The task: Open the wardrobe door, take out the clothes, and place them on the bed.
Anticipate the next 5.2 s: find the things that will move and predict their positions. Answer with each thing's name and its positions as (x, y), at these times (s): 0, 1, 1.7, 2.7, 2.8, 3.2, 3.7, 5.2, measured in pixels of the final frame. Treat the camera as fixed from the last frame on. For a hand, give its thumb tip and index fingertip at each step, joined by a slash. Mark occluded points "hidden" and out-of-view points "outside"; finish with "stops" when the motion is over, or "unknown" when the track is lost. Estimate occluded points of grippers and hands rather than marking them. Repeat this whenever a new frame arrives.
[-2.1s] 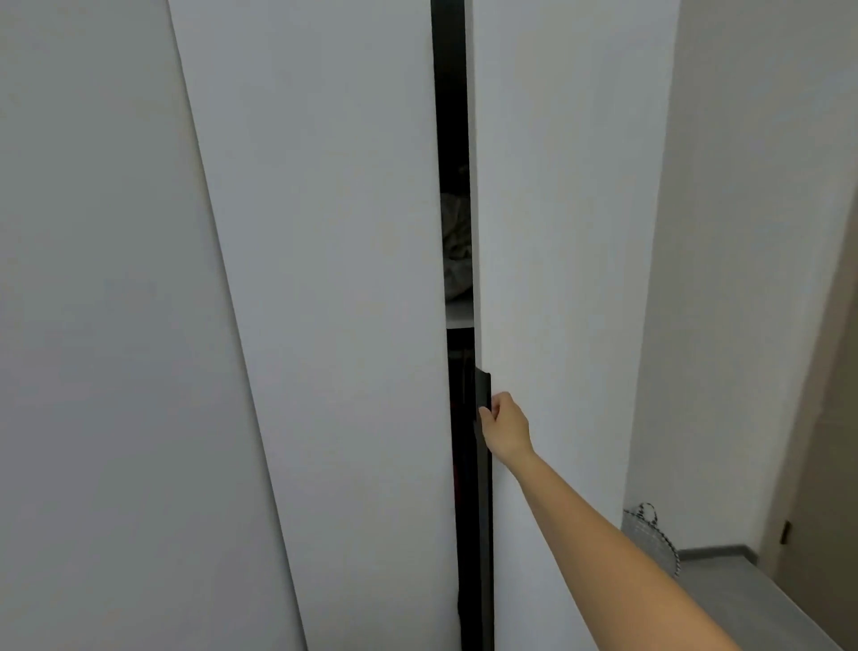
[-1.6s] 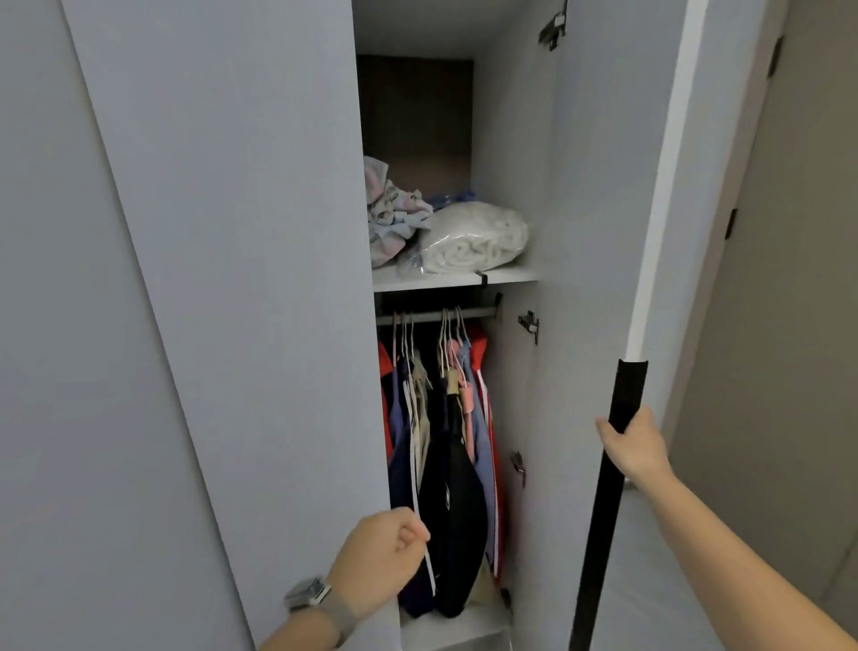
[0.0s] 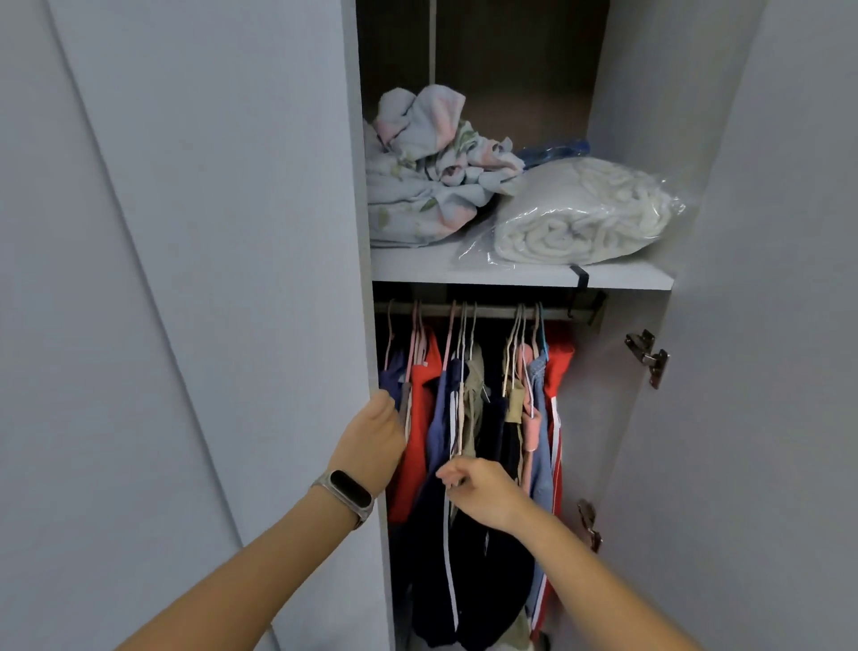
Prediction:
white left wardrobe door: (248, 309) (41, 387) (41, 387) hidden hidden hidden hidden hidden
red and white jacket on blue hanger: (556, 436) (556, 436) (556, 436) (569, 441) (574, 441) (580, 471) (585, 486) (589, 586)
blue denim jacket on peach hanger: (542, 450) (542, 450) (542, 450) (542, 450) (542, 450) (537, 469) (536, 468) (516, 557)
left hand: (367, 450)/(359, 462) (332, 584)/(328, 537) (404, 470)/(413, 461) (491, 392)/(499, 390) (498, 389)/(508, 389) (537, 381)/(538, 382) (542, 377)/(536, 373) (565, 468)/(544, 481)
right hand: (456, 491)/(438, 479) (403, 558)/(388, 541) (504, 485)/(501, 468) (565, 350)/(560, 368) (571, 350)/(565, 366) (585, 388)/(584, 411) (589, 408)/(587, 425) (622, 518)/(618, 570)

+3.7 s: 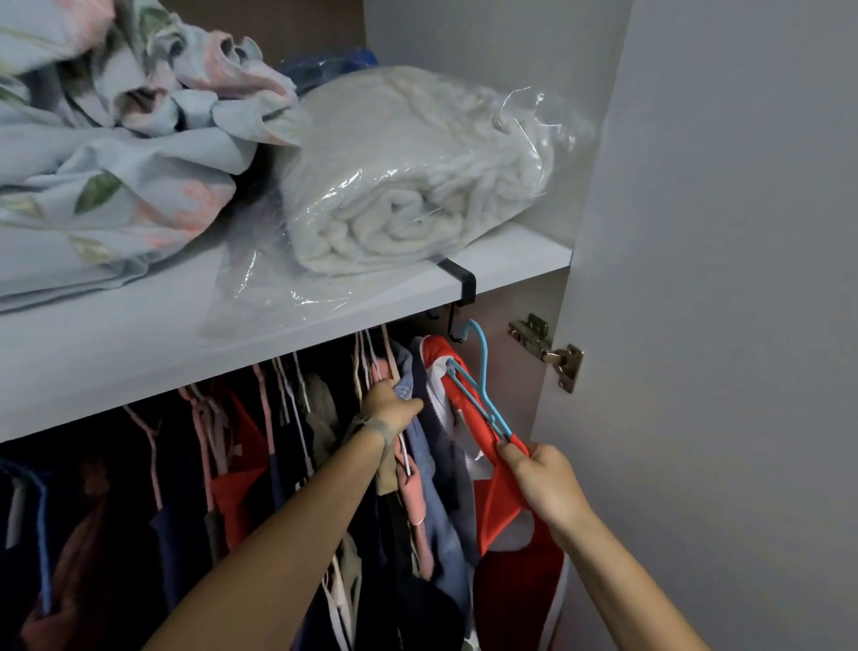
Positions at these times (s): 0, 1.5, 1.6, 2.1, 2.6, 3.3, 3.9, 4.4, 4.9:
red and white jacket on blue hanger: (507, 517) outside outside outside hidden hidden hidden hidden hidden
blue denim jacket on peach hanger: (440, 510) outside outside outside hidden hidden hidden hidden hidden
left hand: (416, 403)/(408, 400) (543, 617)/(514, 643) outside unknown
right hand: (497, 440)/(506, 471) (622, 628)/outside outside unknown

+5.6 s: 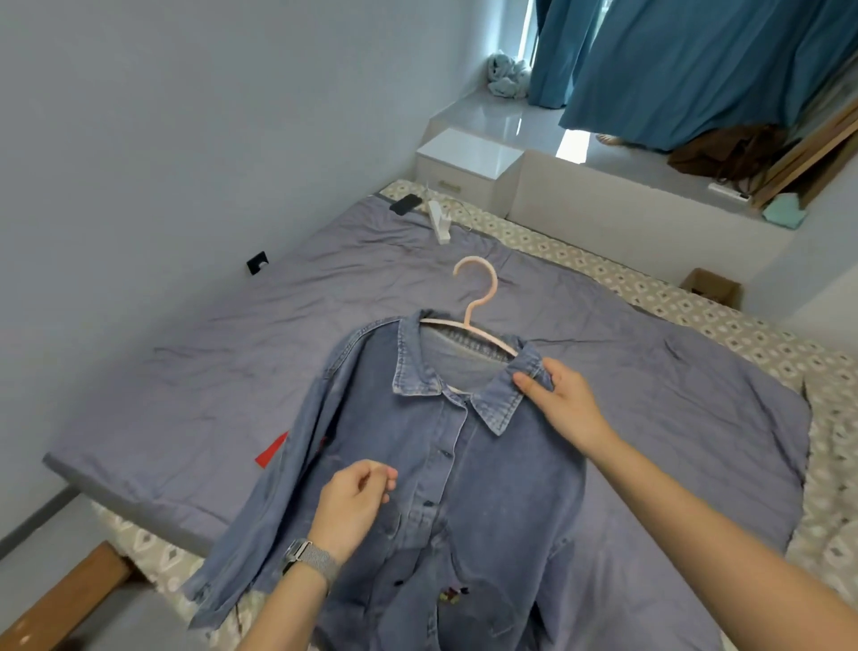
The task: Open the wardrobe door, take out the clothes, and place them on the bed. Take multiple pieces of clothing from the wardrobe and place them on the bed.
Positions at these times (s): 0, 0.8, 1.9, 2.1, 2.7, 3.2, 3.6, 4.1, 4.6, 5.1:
blue denim jacket on peach hanger: (429, 503) (421, 520) (421, 520) (421, 520) hidden hidden hidden hidden hidden hidden
left hand: (379, 473)/(396, 483) (323, 522)/(334, 530) outside unknown
right hand: (514, 378)/(514, 377) (454, 519)/(455, 499) outside unknown

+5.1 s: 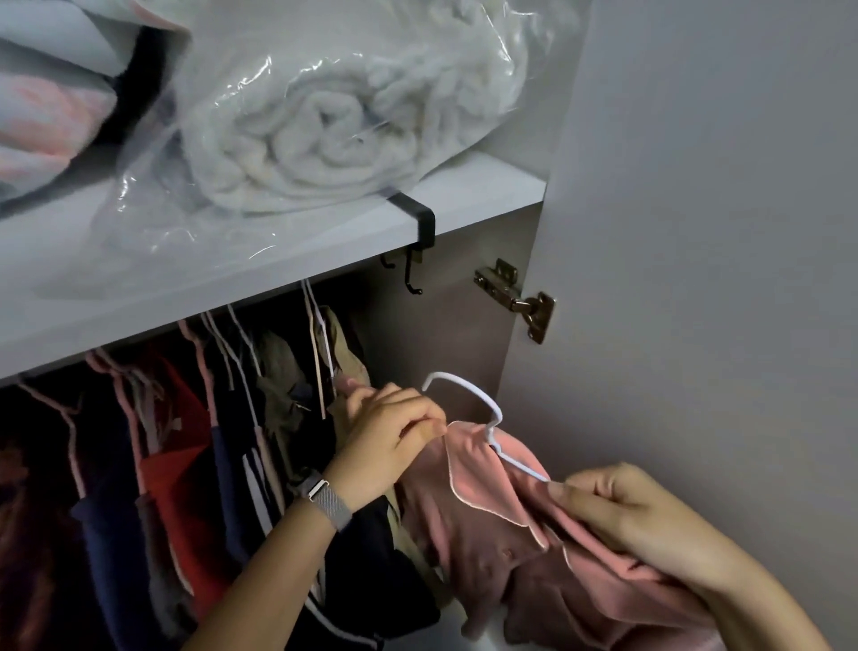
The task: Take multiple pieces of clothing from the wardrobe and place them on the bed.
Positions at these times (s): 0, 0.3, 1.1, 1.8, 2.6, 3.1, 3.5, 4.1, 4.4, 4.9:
pink pajama shirt on white hanger: (523, 550) (522, 564) (547, 613) outside outside outside outside (365, 621) (399, 648) outside
khaki and black jacket on white hanger: (375, 517) (375, 517) (375, 517) (375, 517) (375, 517) (370, 423) (391, 393) (426, 452) (464, 497) outside
left hand: (445, 419)/(446, 412) (422, 415)/(433, 428) (551, 616)/(530, 562) outside outside outside outside (265, 641)/outside outside outside
right hand: (544, 486)/(584, 538) (560, 502)/(601, 549) outside outside (380, 475)/(371, 460) (323, 386)/(325, 390) (375, 343)/(380, 371) (412, 442)/(433, 478) (474, 522)/(500, 569) outside

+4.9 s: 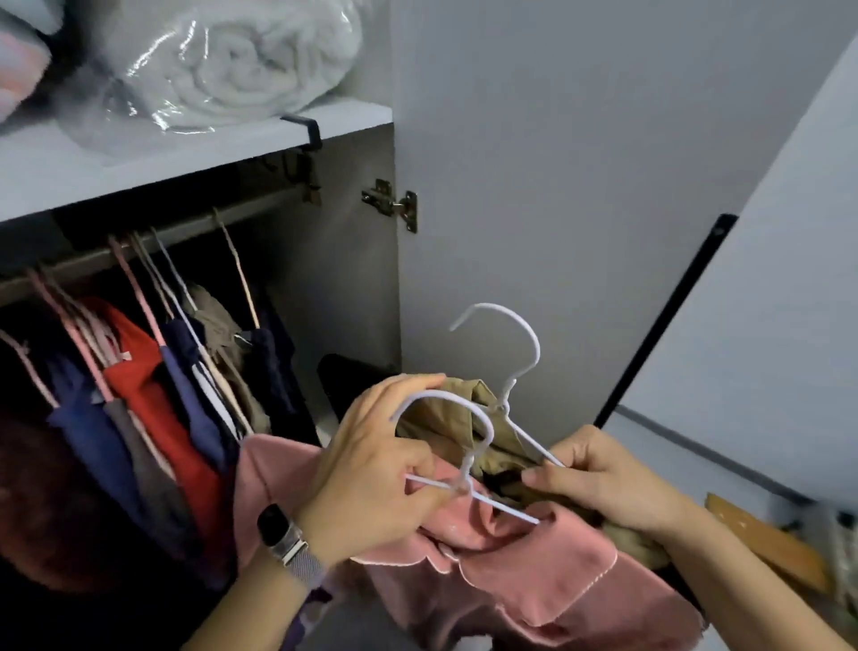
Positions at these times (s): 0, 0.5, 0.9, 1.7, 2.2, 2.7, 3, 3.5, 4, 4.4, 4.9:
pink pajama shirt on white hanger: (463, 570) outside outside outside outside outside outside hidden outside outside outside
khaki and black jacket on white hanger: (463, 430) (689, 568) outside outside outside outside outside hidden outside outside outside
left hand: (466, 475)/(422, 490) (782, 564)/(686, 554) outside outside unknown
right hand: (516, 478)/(580, 502) outside outside unknown

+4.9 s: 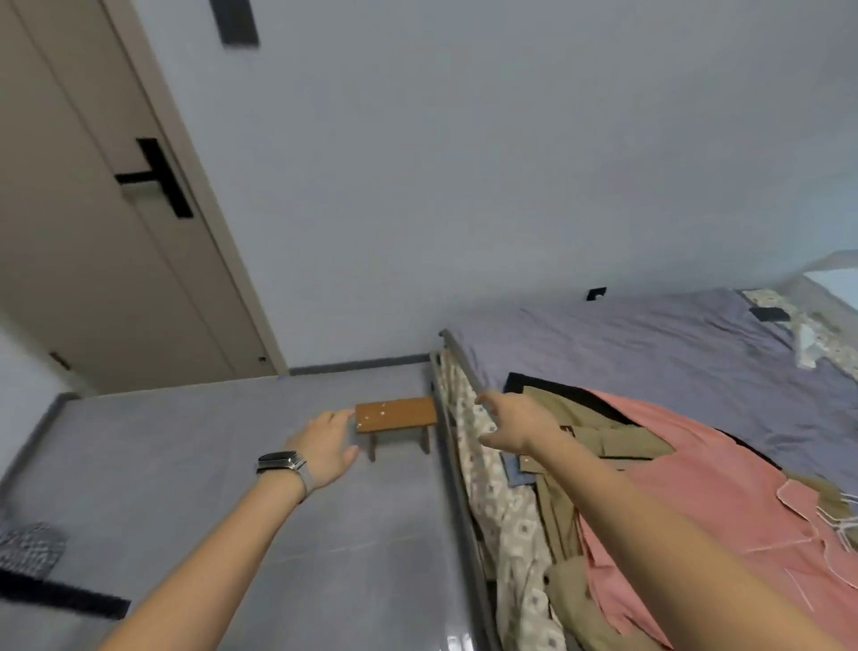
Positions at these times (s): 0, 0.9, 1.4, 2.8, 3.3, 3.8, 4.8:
left hand: (357, 442)/(352, 407) outside unknown
right hand: (482, 437)/(476, 401) outside outside outside outside outside outside

